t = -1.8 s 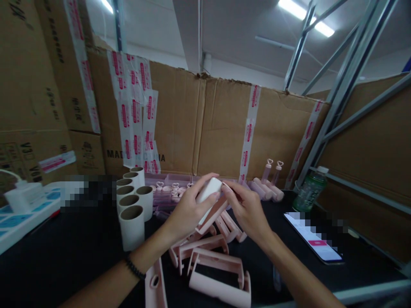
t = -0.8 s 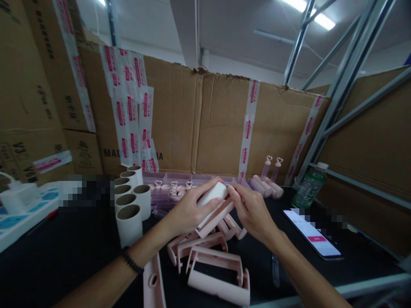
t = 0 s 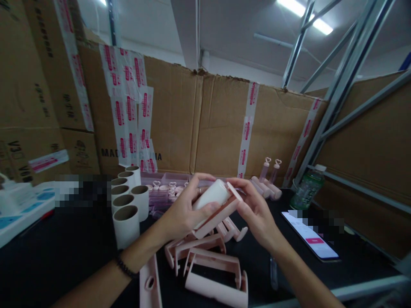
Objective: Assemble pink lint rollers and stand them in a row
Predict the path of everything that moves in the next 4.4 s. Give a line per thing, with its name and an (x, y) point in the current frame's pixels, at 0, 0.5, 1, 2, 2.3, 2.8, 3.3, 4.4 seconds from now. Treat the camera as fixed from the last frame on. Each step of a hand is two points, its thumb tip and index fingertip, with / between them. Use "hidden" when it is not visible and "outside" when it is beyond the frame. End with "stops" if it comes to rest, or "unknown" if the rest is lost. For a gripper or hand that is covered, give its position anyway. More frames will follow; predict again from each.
white lint roll: (211, 199) (211, 207) (207, 215) (184, 191) (181, 191) (184, 194) (185, 194) (191, 199)
pink roller frame: (217, 218) (219, 222) (218, 222) (197, 188) (193, 187) (197, 192) (197, 192) (203, 198)
clear purple handle tube: hidden hidden hidden hidden (219, 185) (223, 185) (223, 187) (227, 196)
left hand: (221, 204)/(217, 182) (223, 210)/(215, 197) (225, 209)/(223, 196) (191, 175)/(197, 177) (194, 176)/(187, 176) (197, 179)/(189, 178) (198, 180)/(192, 178) (205, 184)/(197, 183)
right hand: (238, 204)/(229, 184) (237, 212)/(225, 189) (225, 194)/(223, 187) unknown

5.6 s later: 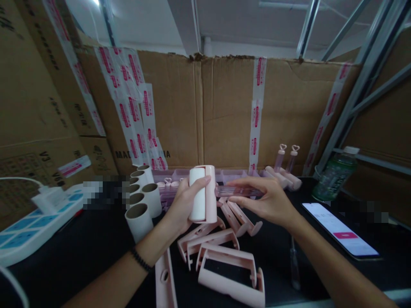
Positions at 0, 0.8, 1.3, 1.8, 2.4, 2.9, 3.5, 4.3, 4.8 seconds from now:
white lint roll: (198, 194) (204, 192) (198, 185) (201, 198) (207, 208) hidden hidden hidden (210, 207)
pink roller frame: (211, 194) (194, 186) (188, 176) (200, 184) (209, 199) (197, 224) hidden hidden (211, 199)
clear purple handle tube: (234, 191) (183, 153) (165, 153) (183, 157) (206, 173) (211, 180) (212, 181) (216, 181) (198, 170)
pink heart-loop cap: hidden hidden hidden hidden (214, 161) (219, 171) (220, 173) (222, 171) (201, 150)
left hand: (212, 178)/(209, 178) (200, 169)/(198, 166) (182, 158)/(180, 156) (196, 166)/(197, 158) (207, 182)/(208, 184) (216, 187)/(209, 187) (218, 189)/(210, 189) (220, 188)/(209, 189) (204, 175)/(204, 178)
right hand: (231, 202)/(229, 187) (205, 146)/(205, 149) unknown

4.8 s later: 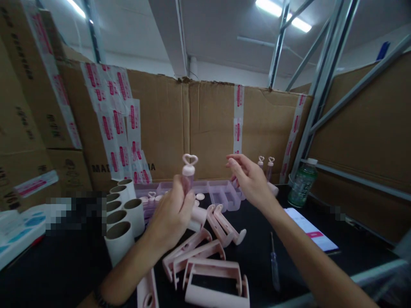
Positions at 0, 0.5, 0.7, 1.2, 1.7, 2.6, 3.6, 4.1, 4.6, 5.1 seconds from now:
white lint roll: (198, 220) (200, 203) (199, 200) (204, 200) (210, 202) hidden hidden hidden hidden hidden
pink roller frame: (200, 212) (188, 198) (186, 196) (191, 196) (195, 197) (200, 201) (245, 171) (254, 188) stops
clear purple handle tube: (187, 185) (169, 181) (165, 181) (168, 182) (173, 182) (179, 187) (255, 154) (254, 173) (253, 177) (256, 176)
pink heart-loop cap: (189, 165) (152, 169) (149, 172) (151, 171) (152, 171) (156, 174) (266, 135) (253, 159) (254, 164) (258, 164)
translucent purple roller cover: hidden (250, 191) (251, 195) (261, 194) (228, 207) (217, 208) (241, 179) (251, 193) stops
left hand: (192, 189)/(192, 192) (183, 177)/(178, 182) (180, 177)/(174, 183) (184, 178)/(178, 182) (188, 180)/(183, 183) (196, 185)/(190, 186) (185, 178)/(185, 170) (184, 181)/(184, 176) stops
right hand: (231, 162)/(226, 161) (252, 199)/(254, 195) (253, 203)/(258, 201) (265, 179)/(267, 170) (235, 188)/(231, 183) (223, 192)/(225, 184) (254, 186)/(255, 172) (255, 195)/(257, 185) (253, 200)/(254, 189) (253, 196)/(258, 207)

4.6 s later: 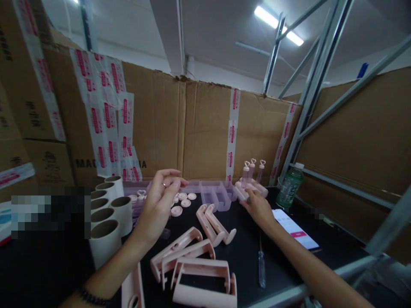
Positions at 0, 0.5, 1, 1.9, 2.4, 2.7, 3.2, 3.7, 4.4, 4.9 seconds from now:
white lint roll: (105, 242) (105, 242) (105, 242) (105, 242) (99, 258) (164, 176) (168, 182) (168, 194) (173, 198) (170, 198)
round pink end cap: hidden hidden hidden hidden hidden hidden (174, 214) (181, 202) (190, 185) (186, 184)
left hand: (179, 181)/(179, 176) (180, 180)/(179, 176) (180, 182)/(179, 177) (196, 233)/(207, 227) (191, 244)/(206, 231) (175, 201)/(184, 188) (173, 188)/(167, 178) (170, 199)/(165, 187) (175, 202)/(176, 189) (175, 201)/(176, 188)
right hand: (244, 201)/(245, 190) (244, 198)/(248, 208) (241, 201)/(241, 200) (158, 217)/(145, 213) (110, 243)/(121, 236) (177, 173)/(180, 174) (189, 174)/(187, 170) unknown

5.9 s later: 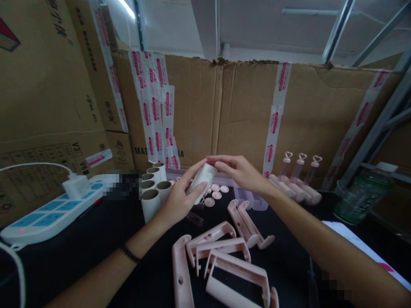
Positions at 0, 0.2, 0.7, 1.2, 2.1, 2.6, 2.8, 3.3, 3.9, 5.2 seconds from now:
white lint roll: (202, 182) (194, 180) (194, 179) (191, 174) (186, 173) (198, 181) (202, 185) (202, 187) (204, 188) (187, 188)
round pink end cap: (210, 163) (188, 161) (185, 161) (179, 161) (170, 165) hidden hidden hidden hidden hidden
round pink end cap: (209, 202) (209, 202) (213, 205) (212, 194) (204, 181) (202, 200) (204, 206) (201, 208) (203, 209) hidden
left hand: (206, 184)/(204, 162) (196, 175)/(185, 164) (194, 173)/(180, 166) (189, 171)/(176, 164) (185, 170)/(173, 165) (195, 175)/(194, 167) (201, 179)/(200, 169) (200, 180)/(201, 170) (203, 182)/(203, 171) (188, 174)/(191, 173)
right hand: (214, 168)/(206, 161) (216, 189)/(209, 183) (217, 211)/(212, 203) (215, 199)/(211, 192) (199, 187)/(201, 179) (197, 213)/(200, 155) (197, 217)/(199, 154) (194, 218)/(199, 154) (201, 213)/(197, 155) outside/(236, 302)

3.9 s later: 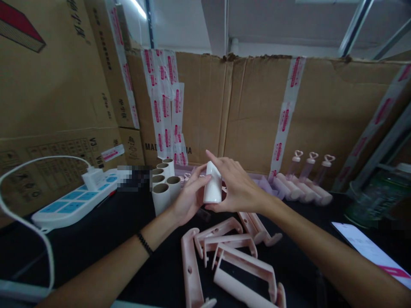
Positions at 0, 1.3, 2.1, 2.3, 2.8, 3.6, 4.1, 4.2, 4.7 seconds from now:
white lint roll: (213, 183) (197, 182) (201, 183) (207, 182) (217, 188) (214, 191) (215, 191) (217, 191) (220, 193)
round pink end cap: (213, 203) hidden (200, 200) (210, 200) (222, 207) (211, 216) hidden hidden hidden
pink roller frame: (244, 291) (238, 290) (258, 213) (253, 193) (236, 187) (230, 201) (225, 208) (226, 208) (228, 207)
left hand: (212, 176)/(211, 166) (197, 168)/(199, 168) (198, 171)/(199, 172) (206, 171)/(202, 170) (216, 177)/(209, 173) (219, 183)/(218, 167) (228, 185)/(226, 171) (228, 186)/(228, 171) (231, 191)/(231, 168)
right hand: (209, 207)/(207, 151) (247, 300)/(243, 292) (252, 200)/(247, 208) (244, 180)/(243, 188) (231, 172)/(221, 177) (231, 174)/(222, 176) (235, 177)/(225, 175) (237, 177)/(227, 177) (239, 175)/(227, 175)

